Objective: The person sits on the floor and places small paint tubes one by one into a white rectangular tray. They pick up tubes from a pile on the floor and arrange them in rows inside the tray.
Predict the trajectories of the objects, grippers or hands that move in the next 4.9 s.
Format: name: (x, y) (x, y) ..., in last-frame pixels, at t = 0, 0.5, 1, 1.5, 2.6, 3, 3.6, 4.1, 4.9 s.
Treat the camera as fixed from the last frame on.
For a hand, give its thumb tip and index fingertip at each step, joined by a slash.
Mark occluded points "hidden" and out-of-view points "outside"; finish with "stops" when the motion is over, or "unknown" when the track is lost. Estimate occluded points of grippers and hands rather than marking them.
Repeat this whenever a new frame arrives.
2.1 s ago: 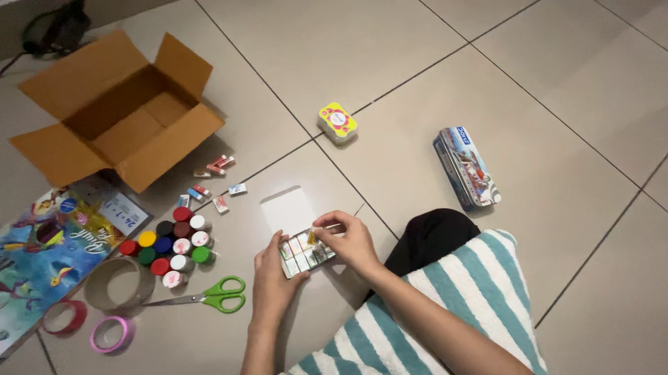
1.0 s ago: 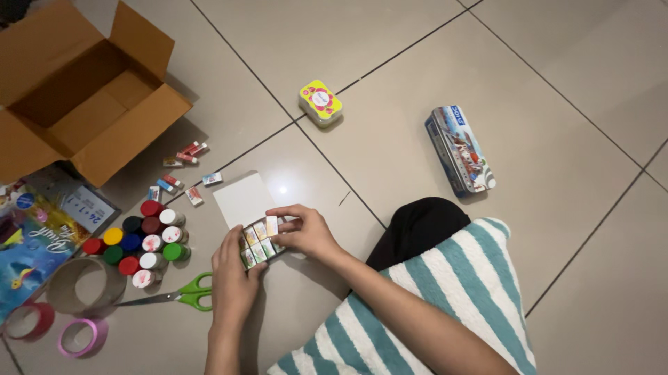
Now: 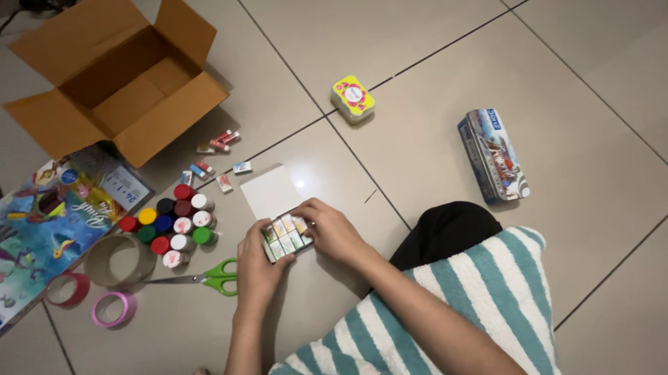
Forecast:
left hand: (293, 259)/(267, 222) (298, 261)/(284, 223) (300, 258)/(292, 229) (299, 258)/(291, 229) (298, 260)/(280, 225) (297, 260)/(277, 224) (294, 259)/(274, 223) (295, 259)/(271, 222) (288, 258)/(268, 224)
right hand: (308, 232)/(292, 215) (309, 227)/(300, 210) (310, 219)/(302, 207) (313, 225)/(305, 219) (317, 228)/(310, 217) (315, 232)/(307, 216) (320, 229)/(316, 211) (313, 212)/(309, 204) (216, 165)/(205, 152)

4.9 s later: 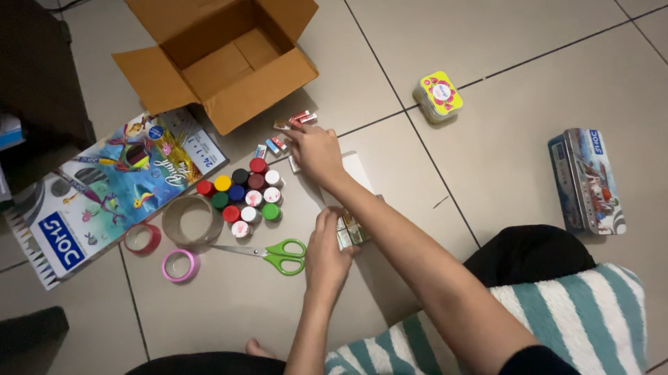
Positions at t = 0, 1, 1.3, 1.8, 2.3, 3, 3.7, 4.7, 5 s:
orange and white eraser: (282, 126) (306, 153) (367, 210) (387, 204) (387, 212) (383, 213) (379, 210) stops
left hand: (355, 251)/(340, 214) (359, 252)/(343, 207) (355, 260)/(343, 213) (359, 259)/(347, 217) (359, 261)/(346, 218) (359, 261)/(347, 218) (349, 250)/(367, 216) stops
right hand: (292, 144)/(284, 129) (309, 163)/(312, 147) (376, 217)/(372, 203) (399, 205)/(400, 189) (392, 211)/(388, 206) (387, 224)/(380, 205) (377, 223)/(374, 206) (376, 210)/(393, 192) (375, 211)/(391, 205)

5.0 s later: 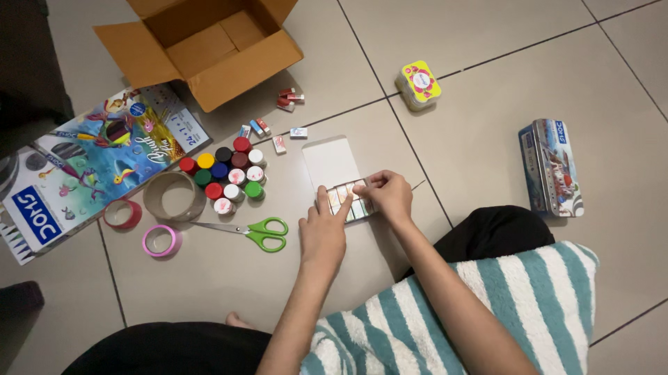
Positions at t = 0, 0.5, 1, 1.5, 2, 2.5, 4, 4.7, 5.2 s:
left hand: (331, 228)/(349, 194) (330, 233)/(350, 197) (326, 236)/(347, 197) (342, 225)/(340, 188) (335, 229)/(337, 201) (335, 232)/(341, 205) (323, 216)/(321, 205) (315, 212)/(312, 204) (316, 208)/(311, 208)
right hand: (356, 190)/(371, 186) (367, 192)/(374, 184) (361, 184)/(368, 186) (361, 221)/(356, 191) (358, 225)/(355, 198) (356, 231)/(352, 214) (375, 208)/(375, 198) (380, 204)/(379, 197) (365, 189)/(362, 184)

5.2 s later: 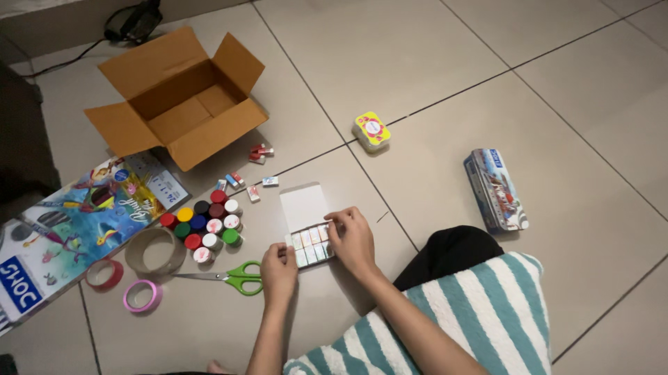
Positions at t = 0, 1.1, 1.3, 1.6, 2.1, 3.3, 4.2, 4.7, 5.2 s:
white eraser with red print: (254, 193) (250, 194) (253, 196) (279, 203) (339, 229) (301, 257) stops
left hand: (290, 247)/(286, 247) (289, 246)/(285, 246) (289, 246)/(285, 246) (289, 247)/(286, 246) (291, 248)/(288, 250) (296, 248)/(290, 251) (307, 258)/(294, 252) stops
right hand: (330, 223)/(327, 219) (255, 204)/(249, 187) (255, 207)/(255, 189) (277, 215)/(283, 196) (340, 233)/(346, 223) (312, 252)/(308, 246) (313, 254)/(310, 247) (289, 205)/(292, 189) (245, 174)/(259, 140)

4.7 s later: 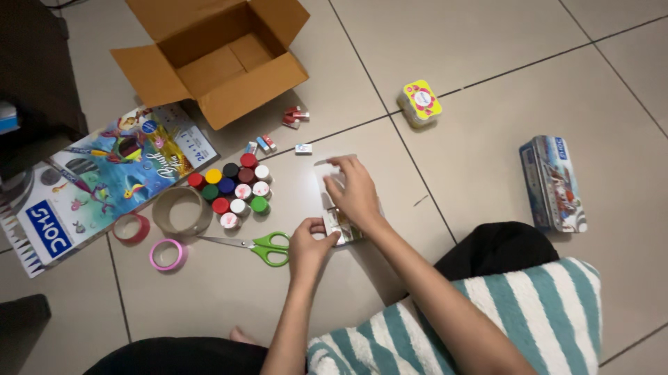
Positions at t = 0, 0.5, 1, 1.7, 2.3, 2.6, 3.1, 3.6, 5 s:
white cardboard tray with flap lid: (350, 223) (346, 226) (348, 221) (353, 225) (352, 238) (357, 240) (357, 238) (357, 239) (352, 240)
red and white eraser: (291, 122) (291, 122) hidden hidden hidden (305, 150) hidden hidden (363, 231)
blue sleeved eraser: (263, 146) (263, 146) (271, 147) (283, 149) (298, 160) (306, 166) stops
light blue and white eraser: (252, 149) (252, 149) (259, 151) (270, 154) (292, 171) stops
left hand: (337, 234)/(325, 225) (336, 236)/(324, 228) (339, 232)/(324, 225) (339, 237)/(327, 228) (341, 249)/(328, 241) (342, 251)/(328, 243) (341, 250)/(329, 243) (339, 251)/(327, 243) (338, 252)/(328, 249)
right hand: (326, 178)/(331, 161) (280, 139)/(298, 103) (244, 152)/(244, 132) (269, 153)/(275, 148) (294, 163)/(293, 157) (303, 153)/(301, 145) (301, 153)/(301, 154) (298, 150)/(300, 148) (368, 236)/(360, 218)

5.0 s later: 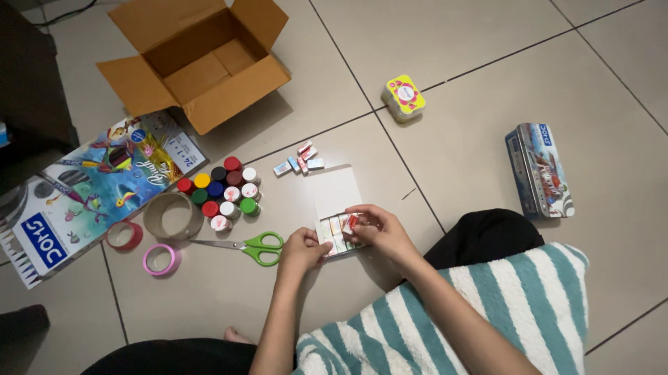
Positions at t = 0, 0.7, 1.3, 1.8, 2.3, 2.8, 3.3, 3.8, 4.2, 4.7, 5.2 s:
red and white eraser: (351, 224) (343, 240) (342, 243) stops
red and white eraser: (303, 165) (303, 165) (303, 165) (303, 165) (303, 165) (303, 165) (303, 165) (298, 163) (319, 173) (348, 185) (347, 220)
right hand: (355, 228)/(346, 211) (342, 243)/(350, 239) (347, 240)/(347, 234) (349, 243)/(344, 231) (349, 243)/(343, 232) (345, 240)/(343, 234) (333, 208)/(331, 200) (298, 165)/(293, 153) (303, 168)/(295, 157) (355, 193)/(348, 176) (357, 222)/(355, 208)

